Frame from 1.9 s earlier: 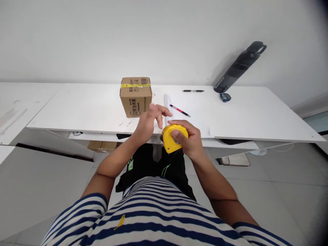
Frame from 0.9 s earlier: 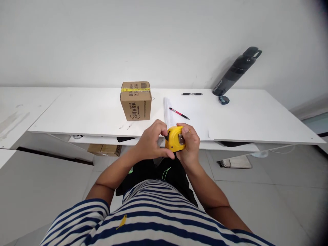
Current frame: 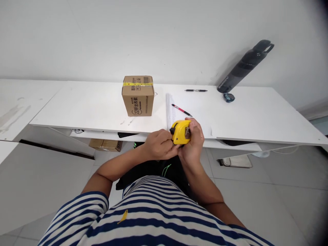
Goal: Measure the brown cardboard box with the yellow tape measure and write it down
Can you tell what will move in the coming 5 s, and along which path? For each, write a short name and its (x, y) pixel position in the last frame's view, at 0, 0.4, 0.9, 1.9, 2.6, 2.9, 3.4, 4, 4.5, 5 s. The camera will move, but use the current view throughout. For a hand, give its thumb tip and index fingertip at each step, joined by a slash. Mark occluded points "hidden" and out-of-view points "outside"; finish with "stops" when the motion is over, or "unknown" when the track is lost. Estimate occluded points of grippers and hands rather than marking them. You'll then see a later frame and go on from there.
yellow tape measure: (181, 133) (181, 132) (182, 133) (170, 128) (169, 142) (170, 143) (168, 136) (170, 127) (188, 96) (175, 75)
left hand: (178, 148)/(168, 147) (181, 150)/(176, 125) (185, 151)/(179, 127) (158, 124)/(148, 134) (167, 148)/(149, 144) (166, 147)/(148, 143) (166, 139)/(148, 138) (147, 127)/(131, 132) (116, 84)/(112, 96) (123, 70)/(122, 74)
right hand: (192, 123)/(186, 123) (195, 120)/(187, 120) (197, 123)/(185, 122) (159, 139)/(173, 121) (163, 148)/(162, 135) (166, 144)/(157, 135) (165, 137)/(158, 130) (166, 130)/(161, 122) (179, 104)/(189, 87) (169, 80)/(172, 65)

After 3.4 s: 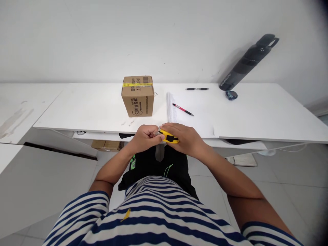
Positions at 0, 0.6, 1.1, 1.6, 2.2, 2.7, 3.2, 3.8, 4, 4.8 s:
brown cardboard box: (138, 96) (138, 96) (138, 96) (138, 96) (138, 96) (140, 95) (140, 96) (143, 106) stops
yellow tape measure: (169, 137) (170, 127) (188, 96) (175, 74) (176, 78) (163, 79) (163, 79) (173, 88) (170, 93) (168, 90)
left hand: (167, 140)/(148, 139) (147, 128)/(131, 134) (115, 85)/(112, 97) (123, 71)/(122, 75) (123, 64)/(131, 78) (125, 66)/(132, 78) (127, 68)/(132, 79) (128, 94)/(125, 95) (130, 96)/(124, 90) (126, 95)/(127, 92)
right hand: (166, 138)/(159, 131) (167, 130)/(162, 122) (180, 104)/(189, 86) (169, 79)/(172, 64) (170, 77)/(175, 69) (157, 74)/(161, 70) (156, 76)/(161, 70) (166, 82)/(177, 79) (163, 89)/(166, 84) (157, 93)/(164, 78)

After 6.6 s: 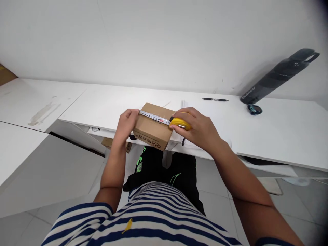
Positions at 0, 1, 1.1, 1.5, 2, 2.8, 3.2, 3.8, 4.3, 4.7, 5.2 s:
brown cardboard box: (153, 127) (159, 126) (158, 127) (158, 126) (159, 126) (156, 124) (140, 106) (137, 104) stops
yellow tape measure: (180, 123) (197, 129) (196, 130) (191, 129) (189, 129) (211, 121) (169, 117) (163, 117) (163, 117) (164, 116) (168, 121)
red and black pen: (194, 114) (194, 114) (194, 114) (194, 114) (194, 114) (194, 114) (194, 114) (196, 115) (210, 130) (209, 127) (208, 128)
left hand: (140, 109)/(140, 112) (151, 110)/(149, 116) (151, 110)/(149, 116) (150, 109)/(147, 115) (151, 109)/(148, 115) (150, 121)/(138, 105) (137, 96)/(122, 83) (170, 130)/(166, 117) (168, 129)/(165, 117) (167, 127)/(166, 117) (174, 125)/(170, 117)
right hand: (172, 126)/(172, 119) (187, 132)/(187, 125) (188, 132)/(189, 125) (182, 130)/(183, 123) (180, 130)/(182, 121) (205, 117)/(215, 110) (166, 121)/(170, 112) (199, 117)/(201, 119) (192, 122)/(193, 128) (190, 124)/(193, 132) (189, 124)/(194, 132)

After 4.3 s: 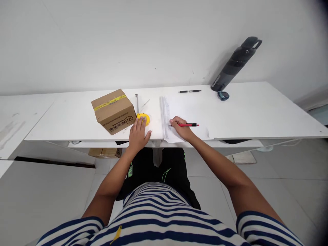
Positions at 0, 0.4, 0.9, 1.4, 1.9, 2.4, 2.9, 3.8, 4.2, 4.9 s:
yellow tape measure: (143, 119) (143, 118) (148, 123) (150, 122) (147, 117) (147, 124) stops
left hand: (150, 131)/(145, 118) (149, 129)/(145, 118) (154, 126)/(150, 118) (153, 121)/(152, 118) (159, 126)/(153, 111) (153, 124)/(148, 116) stops
right hand: (170, 120)/(172, 125) (169, 122)/(173, 130) (168, 122)/(174, 129) (169, 124)/(175, 129) (169, 123)/(174, 129) (169, 124)/(176, 130) (169, 125)/(177, 130) (170, 126)/(180, 129) stops

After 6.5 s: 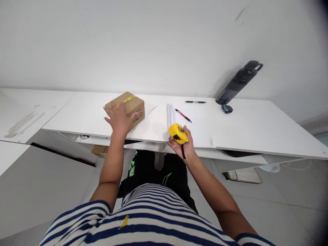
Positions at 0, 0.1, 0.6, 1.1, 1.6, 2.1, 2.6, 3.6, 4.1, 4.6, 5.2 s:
brown cardboard box: (129, 110) (126, 111) (152, 121) (152, 121) (152, 121) (151, 120) (152, 120) (152, 121) (152, 121) (149, 120) (150, 120)
yellow tape measure: (178, 133) (179, 136) (183, 118) (186, 122) (200, 111) (192, 112) (182, 111) (182, 113) (191, 119) (174, 127) (176, 126)
left hand: (137, 114)/(126, 103) (132, 117)/(122, 105) (148, 125)/(145, 120) (142, 108)/(135, 117) (134, 106)/(130, 112) (139, 107)/(138, 108) (141, 108)/(137, 107) (141, 108)/(141, 106) (140, 111)/(137, 105) (139, 119)/(129, 110) (139, 120)/(132, 112)
right hand: (183, 124)/(175, 131) (184, 127)/(178, 135) (178, 125)/(178, 116) (176, 132)/(186, 117) (194, 118)/(198, 108) (183, 118)/(187, 110) (176, 119)/(180, 110) (176, 120)/(178, 111) (180, 122)/(191, 115) (165, 130)/(175, 124) (166, 128)/(176, 123)

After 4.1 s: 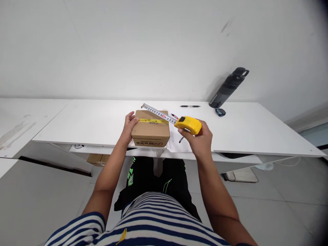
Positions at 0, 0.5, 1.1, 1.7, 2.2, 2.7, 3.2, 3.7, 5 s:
brown cardboard box: (151, 128) (147, 128) (148, 128) (149, 129) (149, 129) (150, 128) (143, 127) hidden (136, 124)
yellow tape measure: (189, 125) (173, 134) (174, 133) (178, 138) (172, 135) (180, 132) (190, 130) (179, 125) (162, 108)
left hand: (138, 118)/(134, 112) (137, 126)/(127, 117) (137, 128)/(130, 120) (143, 120)/(147, 113) (143, 119)/(147, 114) (140, 118)/(139, 113) (126, 124)/(132, 125) unknown
right hand: (178, 129)/(189, 121) (164, 137)/(174, 131) (165, 136)/(175, 130) (168, 139)/(180, 135) (161, 137)/(174, 135) (169, 133)/(182, 132) (184, 130)/(188, 125) (175, 126)/(178, 120) (159, 117)/(162, 104)

